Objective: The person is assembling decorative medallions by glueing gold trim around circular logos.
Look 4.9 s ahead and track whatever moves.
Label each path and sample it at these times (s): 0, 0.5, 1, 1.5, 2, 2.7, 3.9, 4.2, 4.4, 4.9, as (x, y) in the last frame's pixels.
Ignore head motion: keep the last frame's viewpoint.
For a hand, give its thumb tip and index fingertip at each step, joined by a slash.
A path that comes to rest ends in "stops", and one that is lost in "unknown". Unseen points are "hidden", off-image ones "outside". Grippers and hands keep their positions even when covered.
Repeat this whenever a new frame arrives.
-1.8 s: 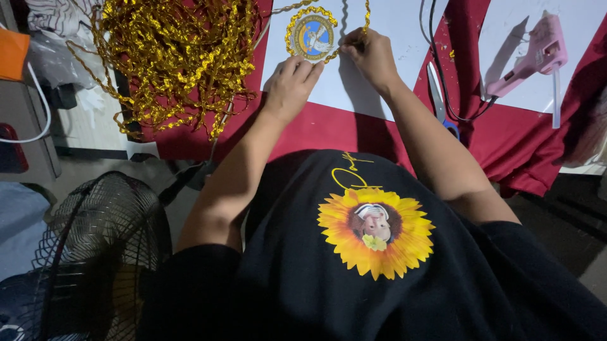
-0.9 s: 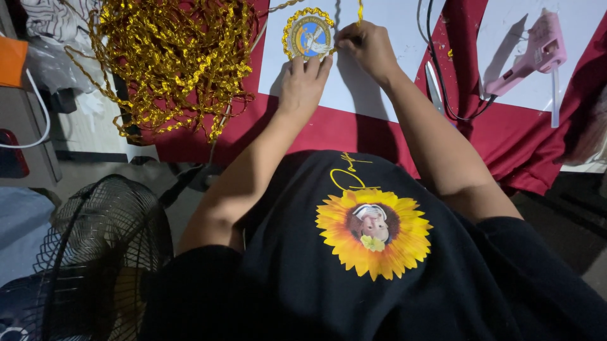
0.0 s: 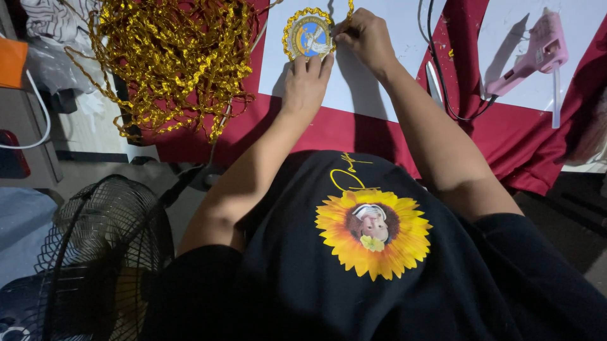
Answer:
strand of gold trim: (351, 9) (348, 9) (347, 10) (343, 11) (339, 19) stops
left hand: (319, 77)/(329, 52) (319, 77)/(329, 53) (320, 78)/(328, 54) (319, 77)/(328, 53) (319, 78)/(327, 54) (305, 83)/(309, 75) (308, 86)/(310, 70) (303, 77)/(301, 69) stops
right hand: (337, 37)/(338, 29) (338, 37)/(340, 27) (339, 33)/(340, 27) (336, 33)/(339, 26) (346, 61)/(337, 40) (340, 76)/(340, 72) (328, 95)/(324, 85) (340, 66)/(335, 66) (356, 52)/(358, 48) (327, 93)/(312, 70)

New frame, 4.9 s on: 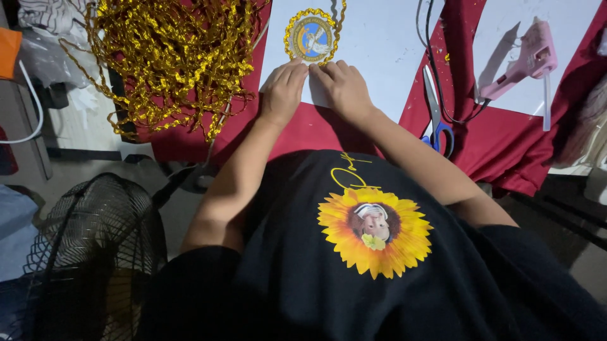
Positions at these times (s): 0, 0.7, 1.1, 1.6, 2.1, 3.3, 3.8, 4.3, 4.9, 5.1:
strand of gold trim: (342, 15) (342, 15) (342, 15) (342, 15) (342, 15) (342, 15) (342, 15) (342, 15) (342, 15) outside
left hand: (305, 72)/(303, 67) (307, 73)/(307, 67) (308, 73)/(308, 61) (308, 71)/(303, 68) (305, 72)/(307, 64) (313, 76)/(311, 70) (314, 76)/(310, 68) (315, 75)/(319, 65) (295, 53)/(290, 42) (296, 39)/(280, 23)
right hand: (326, 88)/(312, 64) (350, 61)/(354, 61) (391, 64)/(388, 80) (335, 82)/(327, 69) (375, 60)/(373, 58) (325, 84)/(322, 70) (337, 67)/(341, 66) (363, 73)/(362, 80) (359, 27)/(363, 33) (343, 27)/(343, 21)

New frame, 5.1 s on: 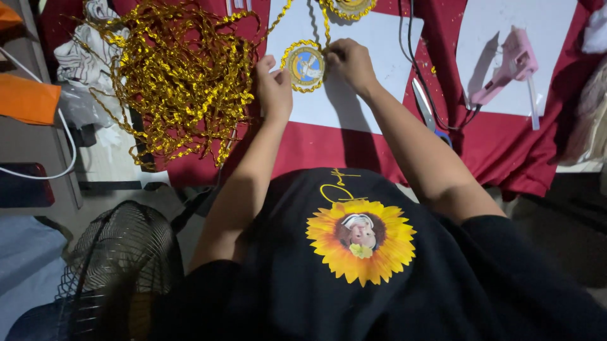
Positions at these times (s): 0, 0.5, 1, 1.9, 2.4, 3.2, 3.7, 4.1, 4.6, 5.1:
round blue logo medallion with gold edging: (303, 66) (306, 63) (302, 63) (292, 62) (293, 62) (303, 67) (302, 68) (303, 60) (319, 57) (313, 56)
pink hot glue gun: (510, 65) (510, 65) (510, 65) (510, 65) (510, 65) (510, 65) (510, 65) (510, 65) (539, 48) (544, 36)
strand of gold trim: (327, 30) (324, 27) (333, 31) (312, 24) (313, 24) (332, 39) (334, 48) (331, 43) (349, 45) (344, 41)
left hand: (287, 69)/(271, 57) (291, 53)/(292, 41) (281, 55)/(285, 47) (273, 60)/(274, 47) (274, 59)/(276, 49) (298, 53)/(294, 37) (324, 101)/(313, 81) (320, 82)/(316, 75) (335, 77)/(330, 73) (326, 78)/(323, 70)
right hand: (329, 55)/(329, 49) (330, 60)/(328, 58) (322, 89)/(330, 61) (323, 86)/(319, 74) (323, 84)/(320, 75) (375, 62)/(373, 60) (328, 72)/(333, 75) (392, 72)/(391, 70) (514, 56)/(512, 57) (534, 28)/(529, 42)

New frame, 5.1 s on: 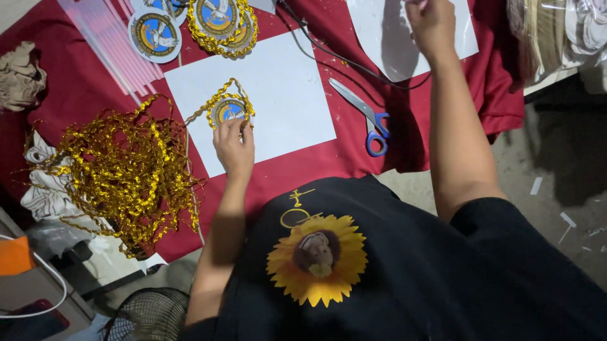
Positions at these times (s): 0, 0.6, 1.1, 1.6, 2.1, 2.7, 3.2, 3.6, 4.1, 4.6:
pink hot glue gun: (417, 4) (419, 38) (279, 106) (274, 107) (272, 109) (273, 107) (276, 103) stops
right hand: outside/(415, 11) (427, 44)/(411, 39) (287, 112)/(289, 106) (280, 115)/(288, 108) (278, 115)/(287, 108) (278, 113)/(287, 108) (283, 109)/(289, 108) stops

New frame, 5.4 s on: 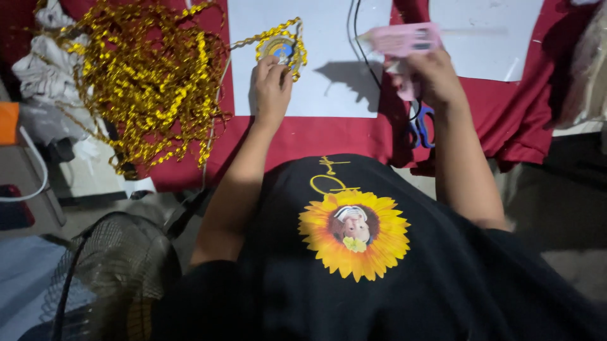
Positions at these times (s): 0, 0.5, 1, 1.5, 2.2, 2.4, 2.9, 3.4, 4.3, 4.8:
round blue logo medallion with gold edging: (279, 52) (283, 52) (287, 50) (287, 55) (287, 55) (288, 56) (289, 56) (291, 57) (289, 53) (288, 52)
pink hot glue gun: (406, 44) (500, 25) stops
strand of gold trim: (300, 34) (302, 34) (305, 29) (301, 34) (302, 34) (303, 36) (304, 37) (295, 31) (317, 33) (315, 24)
left hand: (289, 75)/(284, 69) (292, 75)/(287, 70) (296, 68)/(290, 72) (297, 71)/(288, 71) (295, 70)/(288, 70) (295, 70)/(288, 70) (297, 69)/(289, 74) (297, 68)/(292, 65) (299, 85)/(303, 80) (297, 85)/(308, 73)
right hand: (406, 60)/(395, 60) (485, 29)/(495, 27) (427, 97)/(430, 94) (332, 76)/(318, 49) (331, 70)/(316, 48) (330, 76)/(316, 60) (349, 117)/(338, 102) (301, 74)/(305, 63) (319, 64)/(320, 60) (317, 59)/(319, 53)

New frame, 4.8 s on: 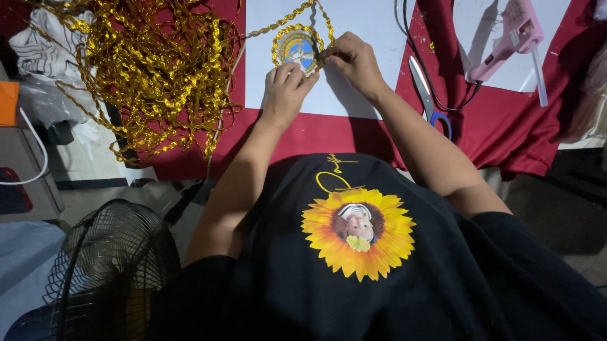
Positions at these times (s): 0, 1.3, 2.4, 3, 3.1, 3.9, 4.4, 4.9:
left hand: (304, 84)/(317, 73) (308, 82)/(316, 66) (311, 79)/(319, 63) (307, 77)/(308, 63) (307, 77)/(308, 63) (306, 77)/(307, 72) (307, 76)/(308, 67) (307, 73)/(303, 76)
right hand: (327, 60)/(329, 53) (326, 51)/(328, 47) (326, 54)/(328, 46) (334, 80)/(319, 62) (334, 75)/(323, 61) (325, 89)/(322, 82) (357, 54)/(359, 49) (357, 79)/(355, 76)

